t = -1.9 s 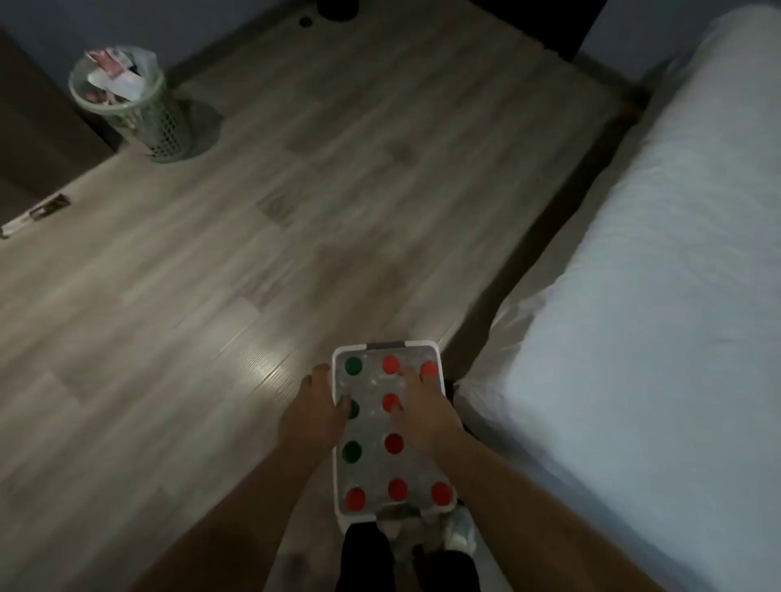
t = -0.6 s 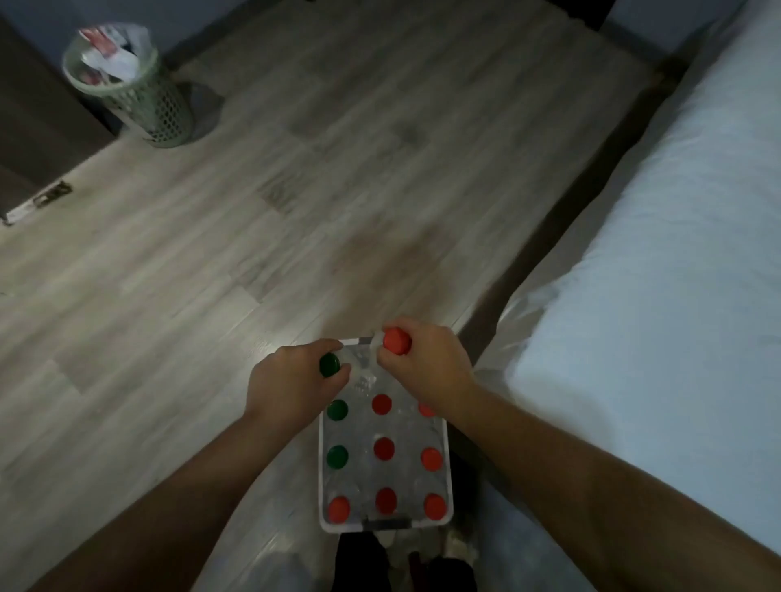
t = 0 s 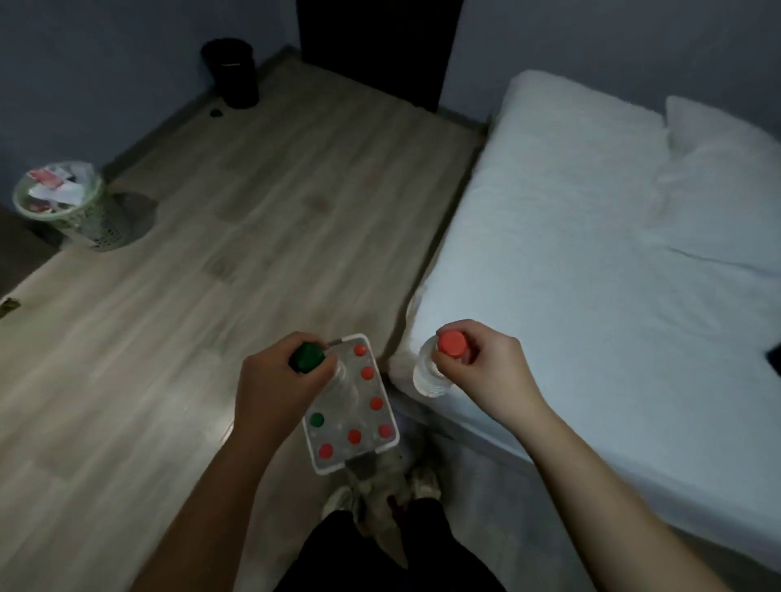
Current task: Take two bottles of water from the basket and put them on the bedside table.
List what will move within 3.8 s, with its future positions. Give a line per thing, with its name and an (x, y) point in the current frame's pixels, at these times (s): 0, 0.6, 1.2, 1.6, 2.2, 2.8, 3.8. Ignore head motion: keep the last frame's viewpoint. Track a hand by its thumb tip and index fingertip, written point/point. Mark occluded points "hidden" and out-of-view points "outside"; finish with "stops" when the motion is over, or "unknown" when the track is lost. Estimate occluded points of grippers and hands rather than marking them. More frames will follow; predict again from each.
clear water bottle with green cap: (327, 373) (457, 487) outside outside outside outside outside
clear water bottle with red cap: (438, 365) (578, 579) outside outside outside outside outside
left hand: (331, 359)/(332, 352) (490, 489)/(485, 483) outside outside outside outside outside
right hand: (437, 359)/(434, 344) (593, 570)/(611, 568) outside outside outside outside outside

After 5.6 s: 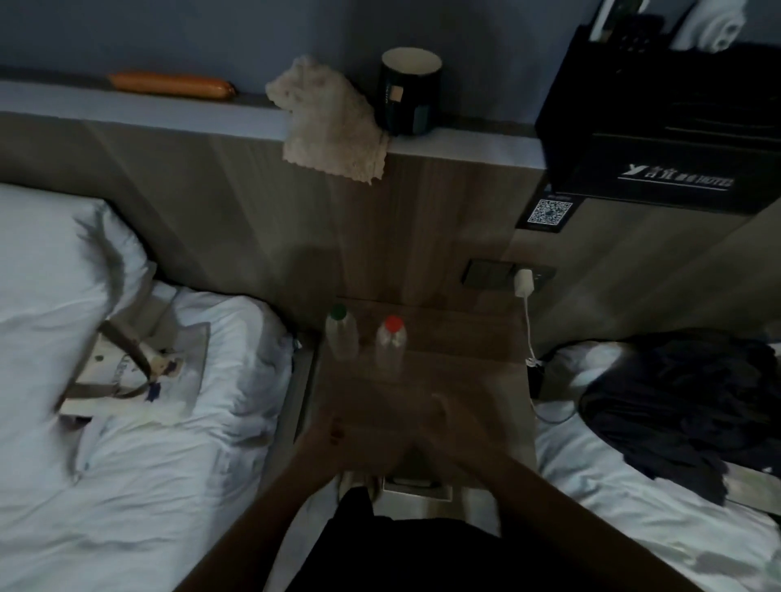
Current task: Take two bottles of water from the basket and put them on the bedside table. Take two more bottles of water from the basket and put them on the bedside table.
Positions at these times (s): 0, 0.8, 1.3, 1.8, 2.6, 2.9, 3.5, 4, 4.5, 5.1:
left hand: (342, 446)/(351, 429) outside unknown
right hand: (434, 419)/(445, 399) outside outside unknown

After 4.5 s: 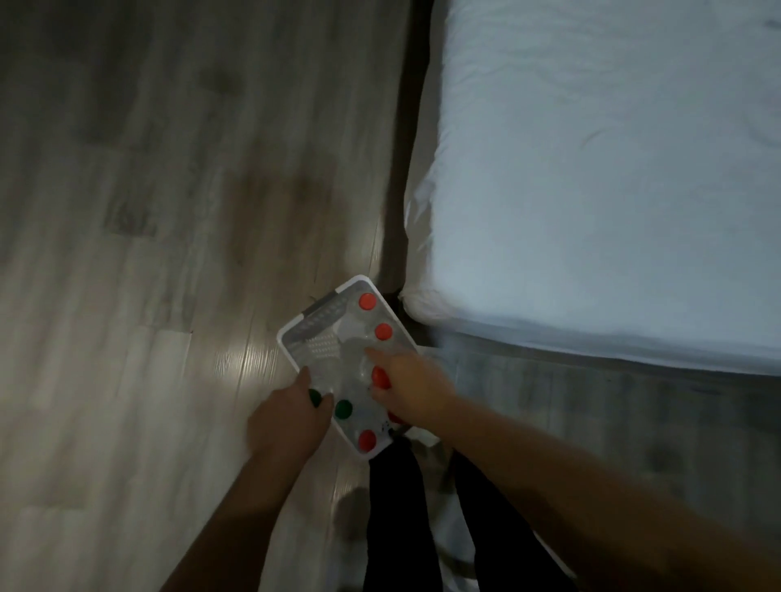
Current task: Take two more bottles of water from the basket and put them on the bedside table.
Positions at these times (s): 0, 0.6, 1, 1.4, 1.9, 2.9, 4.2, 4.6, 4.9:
clear water bottle with green cap: (320, 391) outside outside outside outside outside outside outside outside
clear water bottle with red cap: (370, 372) (694, 589) outside outside outside outside outside outside outside
left hand: (331, 383)/(319, 370) outside/(573, 544) outside outside outside outside outside outside outside
right hand: (374, 381)/(369, 361) outside/(709, 571) outside outside outside outside outside outside outside

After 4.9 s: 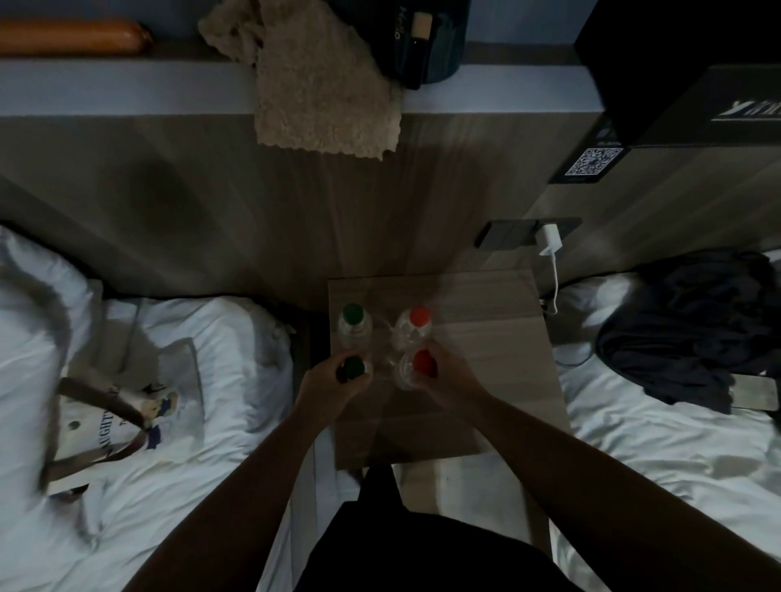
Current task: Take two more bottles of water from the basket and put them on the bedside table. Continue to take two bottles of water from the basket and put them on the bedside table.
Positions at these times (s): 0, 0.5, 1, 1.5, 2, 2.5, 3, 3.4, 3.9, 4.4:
left hand: (370, 377)/(364, 357) (356, 446)/(326, 413) outside outside outside unknown
right hand: (406, 377)/(411, 353) (451, 430)/(452, 400) (524, 554)/(502, 510) outside outside outside outside unknown

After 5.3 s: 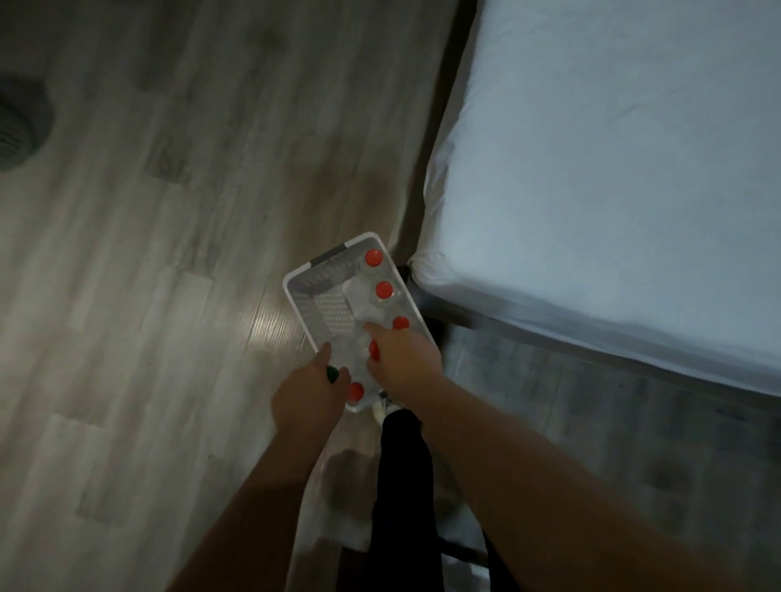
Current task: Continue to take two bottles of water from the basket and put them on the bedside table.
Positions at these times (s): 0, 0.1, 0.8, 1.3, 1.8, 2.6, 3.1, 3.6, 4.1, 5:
clear water bottle with green cap: (338, 365) (346, 377) outside outside outside outside outside outside outside outside
clear water bottle with red cap: (370, 347) (382, 355) outside outside outside outside outside outside outside outside
left hand: (346, 361)/(335, 337) (357, 374)/(349, 352) outside outside outside outside outside outside outside outside
right hand: (369, 347)/(368, 329) (383, 366)/(380, 341) outside outside outside outside outside outside outside outside

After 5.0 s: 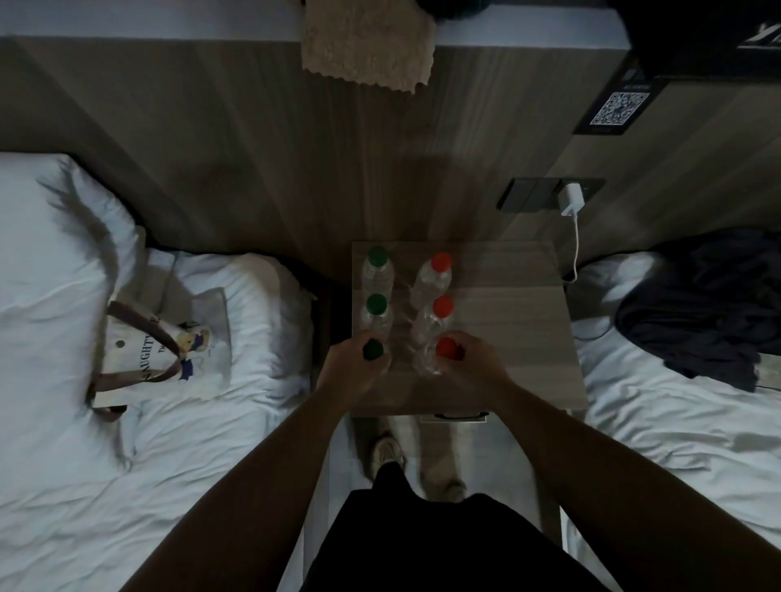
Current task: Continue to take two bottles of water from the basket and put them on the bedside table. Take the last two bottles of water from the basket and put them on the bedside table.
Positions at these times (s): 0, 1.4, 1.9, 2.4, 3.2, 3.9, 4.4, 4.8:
clear water bottle with green cap: (375, 355) (349, 320) (349, 320) hidden hidden hidden hidden hidden
clear water bottle with red cap: (436, 356) (399, 302) (399, 302) hidden hidden hidden hidden hidden
left hand: (389, 355)/(382, 344) outside outside outside unknown
right hand: (432, 359)/(433, 344) outside outside outside outside outside outside outside

